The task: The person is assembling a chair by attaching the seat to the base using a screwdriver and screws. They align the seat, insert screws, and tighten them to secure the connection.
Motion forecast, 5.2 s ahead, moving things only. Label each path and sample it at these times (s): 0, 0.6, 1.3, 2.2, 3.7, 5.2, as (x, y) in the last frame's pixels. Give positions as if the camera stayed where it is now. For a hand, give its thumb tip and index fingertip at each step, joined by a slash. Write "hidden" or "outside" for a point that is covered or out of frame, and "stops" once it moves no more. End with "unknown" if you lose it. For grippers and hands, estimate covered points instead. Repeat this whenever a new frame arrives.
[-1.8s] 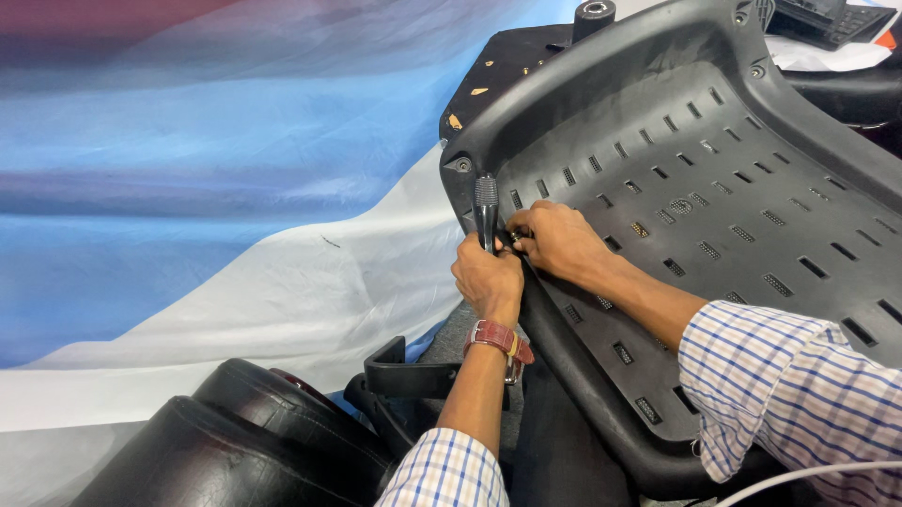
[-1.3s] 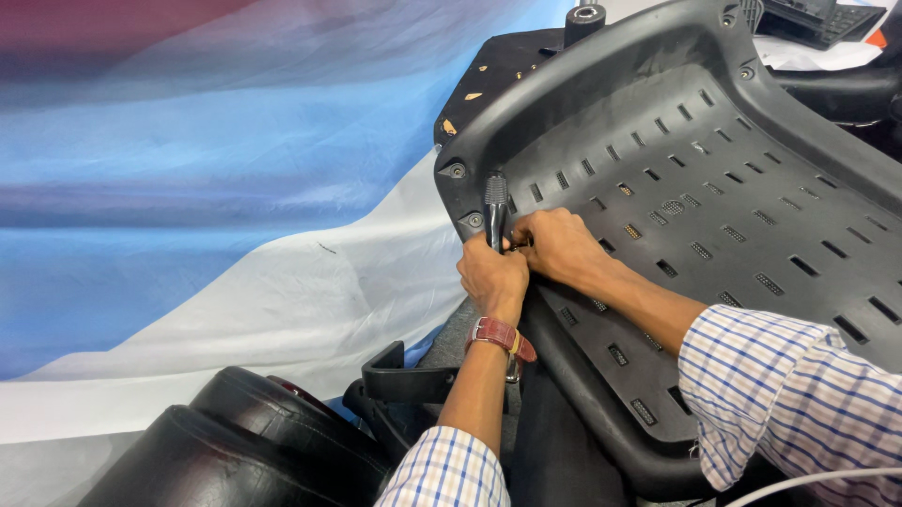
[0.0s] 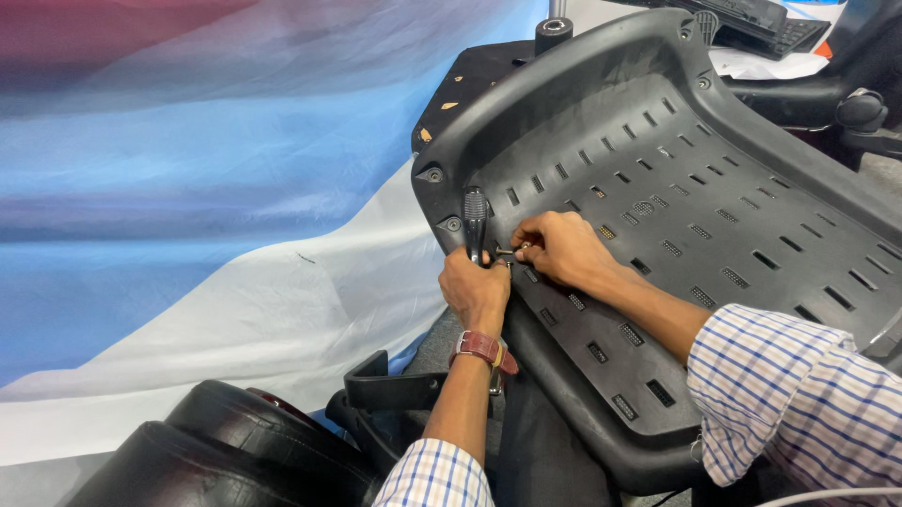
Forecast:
black slotted plastic chair back shell: (648, 225) (643, 228) (640, 237) (640, 235) (729, 283) outside
black-handled screwdriver: (475, 225) (476, 230) (484, 243) (502, 253) (564, 266) (815, 244)
bunch of brass screws: (507, 253) (504, 263) (506, 265) hidden (584, 268) (844, 256)
left hand: (502, 261)/(489, 263) (517, 277)/(493, 268) (515, 277)/(498, 278) (522, 285)/(498, 287) (583, 301)/(567, 314) (813, 283)/(782, 283)
right hand: (522, 253)/(519, 240) (543, 239)/(546, 222) (627, 197)/(646, 172) (706, 187)/(731, 176) (888, 272)/outside outside

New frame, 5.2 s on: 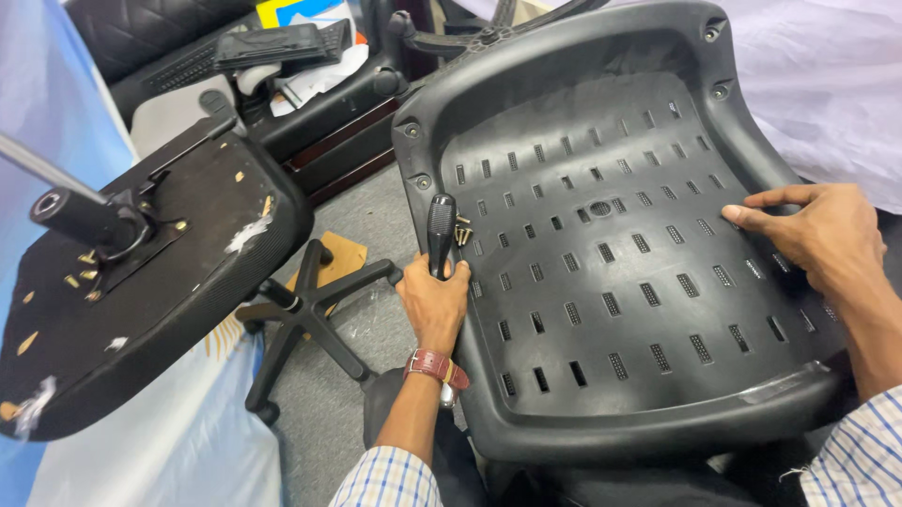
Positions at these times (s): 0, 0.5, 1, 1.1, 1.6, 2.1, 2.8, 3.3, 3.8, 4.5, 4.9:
black slotted plastic chair back shell: (603, 228) (705, 220) (796, 240) (797, 242) (872, 274) outside outside outside outside outside outside
black-handled screwdriver: (441, 234) (531, 200) (618, 184) (619, 188) (670, 189) (794, 224) (843, 268) (865, 313) (869, 344) (828, 281) (834, 280)
bunch of brass screws: (462, 231) (553, 204) (637, 195) (641, 199) (692, 202) (807, 245) (838, 285) (840, 301) (842, 316) stops
left hand: (463, 263)/(447, 278) (545, 233)/(524, 245) (620, 221)/(598, 225) (623, 225)/(600, 229) (669, 231)/(645, 233) (766, 265)/(741, 261) (795, 299)/(782, 296) (823, 332)/(817, 320) (819, 352)/(815, 333) (802, 313)/(795, 283) (828, 329)/(793, 288)
right hand: (730, 218)/(757, 209) (855, 258)/(887, 256) outside outside outside outside outside outside outside (889, 366)/outside (826, 335)/(848, 298)

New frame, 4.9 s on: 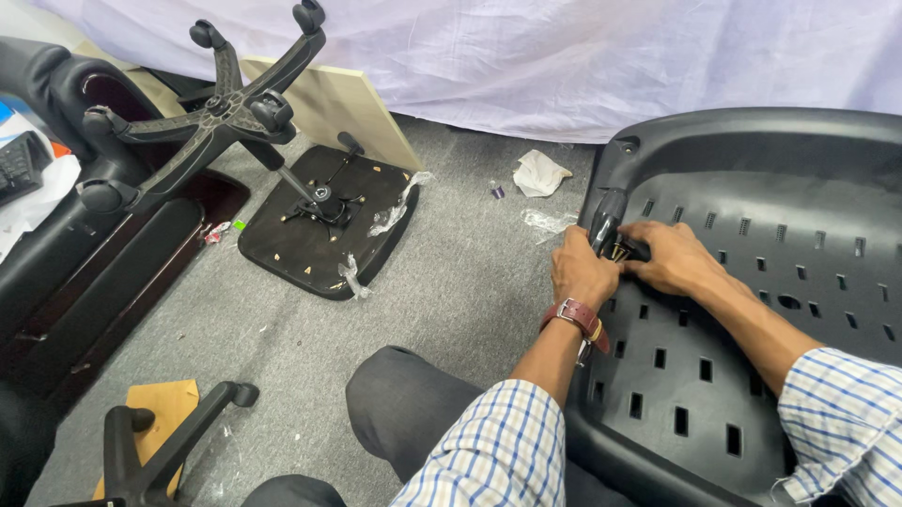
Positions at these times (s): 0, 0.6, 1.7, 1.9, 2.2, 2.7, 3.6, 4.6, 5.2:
black-handled screwdriver: (606, 223) (590, 237) (585, 248) (573, 249) (551, 254) (417, 282) (117, 485) outside outside
bunch of brass screws: (620, 249) (625, 252) (642, 249) (646, 248) (652, 262) (652, 262) hidden hidden hidden
left hand: (619, 265)/(584, 240) (593, 288)/(574, 268) (586, 296)/(586, 272) (580, 296)/(581, 279) (560, 296)/(552, 275) (451, 317)/(437, 302) (186, 472)/(159, 468) outside outside
right hand: (622, 266)/(623, 228) (617, 264)/(620, 242) (639, 261)/(645, 231) (634, 260)/(638, 228) (565, 272)/(569, 245) (434, 287)/(425, 273) outside/(144, 505) outside/(3, 493) outside

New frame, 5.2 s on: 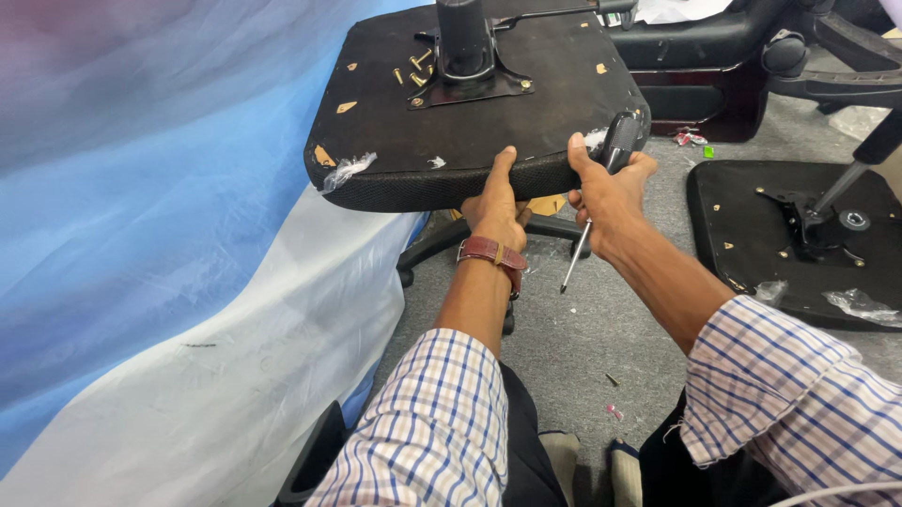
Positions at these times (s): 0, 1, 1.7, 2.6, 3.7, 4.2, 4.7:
black-handled screwdriver: (615, 149) (673, 165) (784, 209) (809, 212) (676, 199) (677, 201) (742, 218)
black chair seat with gas lift column: (472, 101) (514, 121) (577, 160) (603, 165) (617, 156) (604, 152) (619, 181)
left hand: (508, 151)/(501, 185) (567, 175)/(559, 207) (628, 222)/(611, 263) (591, 252)/(553, 288) (605, 212)/(599, 200) (589, 234)/(551, 181) (682, 281)/(606, 219)
right hand: (571, 141)/(615, 157) (630, 169)/(670, 178) (738, 199)/(776, 220) (731, 212)/(804, 222) (645, 227)/(686, 202) (637, 235)/(697, 194) (719, 259)/(759, 189)

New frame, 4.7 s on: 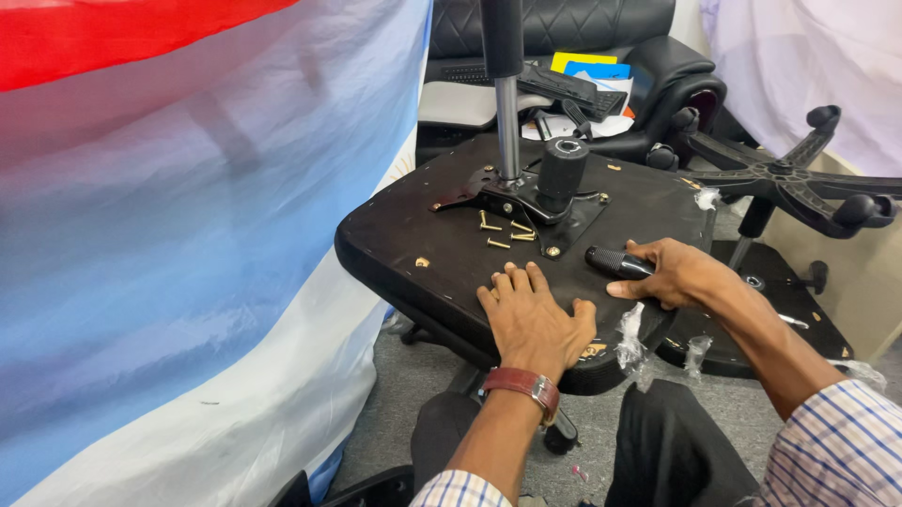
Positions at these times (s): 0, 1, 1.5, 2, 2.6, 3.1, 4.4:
black-handled screwdriver: (622, 265) (617, 247) (629, 248) (630, 243) (612, 234) (606, 252) (636, 217)
left hand: (577, 305)/(524, 265) (515, 264)/(480, 233) (546, 280)/(489, 246) (560, 286)/(496, 259) (565, 276)/(502, 253) (564, 276)/(502, 254) (521, 263)/(506, 257)
right hand: (609, 295)/(632, 245) (605, 273)/(623, 239) (624, 275)/(620, 239) (628, 267)/(624, 239) (599, 264)/(609, 232) (614, 276)/(586, 249) (523, 254)/(523, 238)

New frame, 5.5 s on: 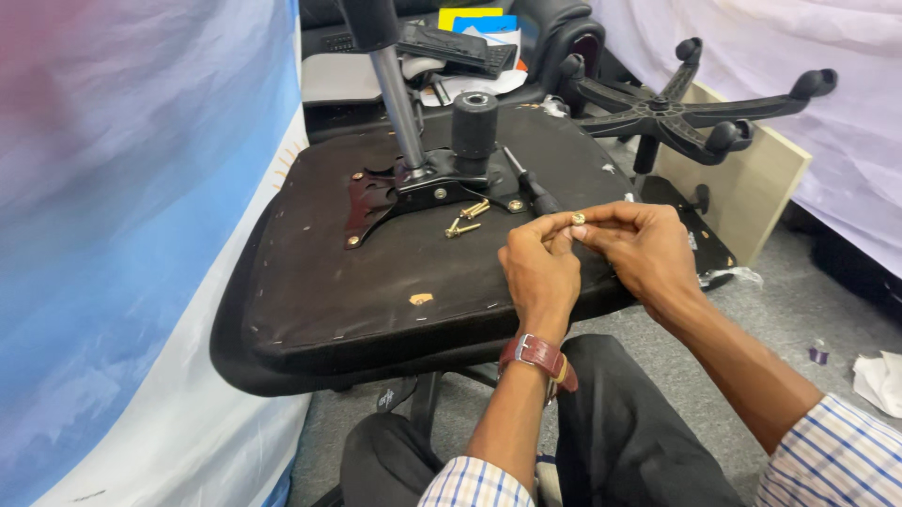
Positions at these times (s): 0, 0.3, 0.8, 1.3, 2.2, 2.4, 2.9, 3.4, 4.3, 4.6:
single brass screw: (578, 220) (721, 198) outside outside outside outside hidden hidden hidden hidden
left hand: (569, 229)/(573, 218) (658, 231)/(669, 214) (834, 300)/(846, 282) outside outside outside outside outside (755, 326)/(748, 265) (666, 292)/(665, 234)
right hand: (578, 232)/(579, 219) (665, 230)/(664, 218) (829, 295)/(831, 285) outside outside outside outside outside (748, 272)/(738, 260) (668, 237)/(658, 226)

